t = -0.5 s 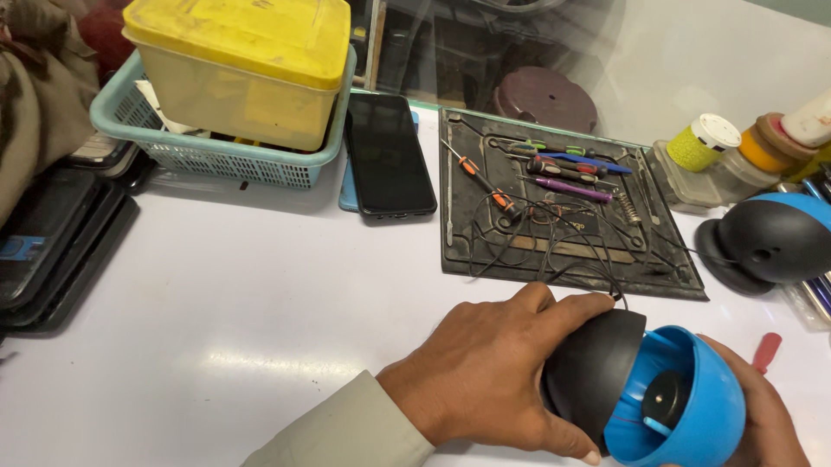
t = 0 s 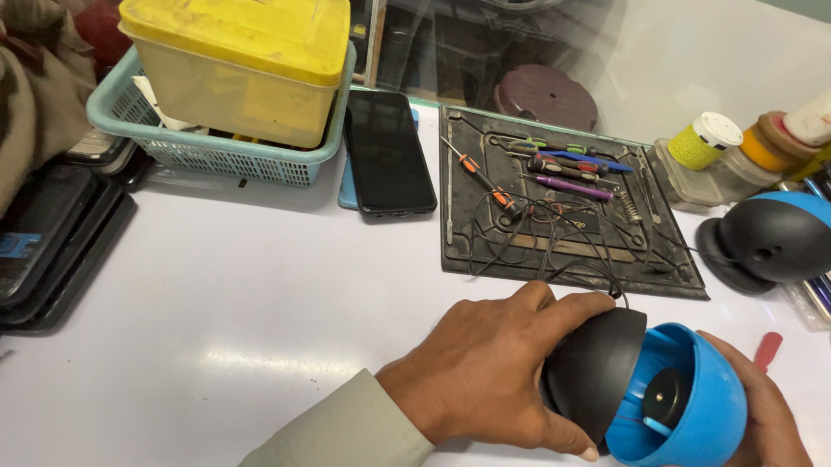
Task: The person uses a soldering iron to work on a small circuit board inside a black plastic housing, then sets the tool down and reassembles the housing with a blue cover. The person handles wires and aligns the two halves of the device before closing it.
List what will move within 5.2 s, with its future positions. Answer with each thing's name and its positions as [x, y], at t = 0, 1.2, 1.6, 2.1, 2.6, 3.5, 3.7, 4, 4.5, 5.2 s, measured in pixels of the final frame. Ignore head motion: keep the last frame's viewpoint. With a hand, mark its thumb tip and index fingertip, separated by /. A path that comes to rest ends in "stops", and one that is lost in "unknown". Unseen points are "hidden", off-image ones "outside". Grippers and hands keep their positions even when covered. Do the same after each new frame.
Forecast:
blue speaker cover: [678, 396] [696, 407] [705, 413] [703, 404] [710, 393] [727, 388] [723, 391] [721, 397] [720, 391] [683, 398]
left hand: [582, 466]/[604, 303] [578, 459]/[618, 301] [575, 451]/[606, 292] [575, 453]/[596, 295] [575, 458]/[599, 301] [567, 452]/[605, 303] stops
right hand: [711, 363]/[702, 335] [725, 416]/[728, 357] [737, 415]/[739, 365] [745, 394]/[743, 358] [762, 368]/[750, 347] [752, 358]/[733, 343] [753, 359]/[733, 346] [745, 360]/[726, 348] [750, 355]/[730, 347] [709, 370]/[696, 356]

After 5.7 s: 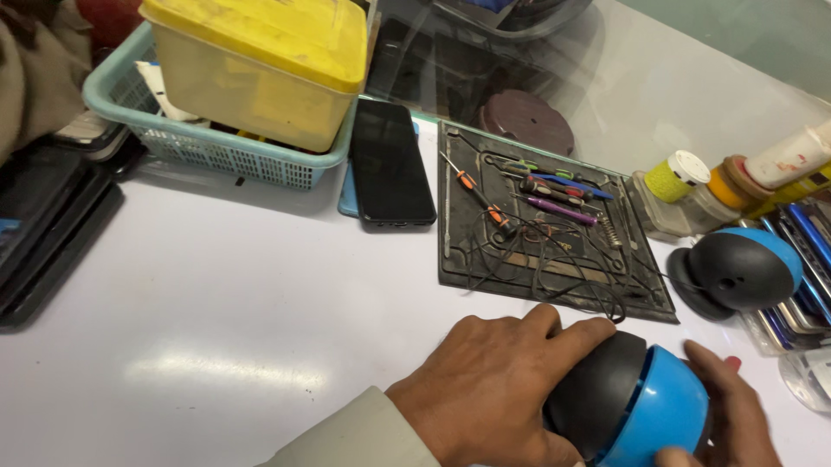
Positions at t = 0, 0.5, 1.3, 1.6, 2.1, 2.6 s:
blue speaker cover: [660, 413] [700, 395] [650, 410] [625, 410] [591, 382] [599, 390]
black speaker housing: [597, 392] [595, 392] [600, 391] [600, 386] [601, 341] [587, 340]
left hand: outside/[605, 324] [567, 458]/[602, 328] [579, 464]/[617, 326] outside/[623, 320] [600, 443]/[558, 281] [608, 464]/[556, 306]
right hand: [670, 411]/[689, 356] [717, 375]/[704, 350] [672, 432]/[681, 371] [622, 446]/[665, 372] [679, 378]/[629, 332] [659, 366]/[612, 333]

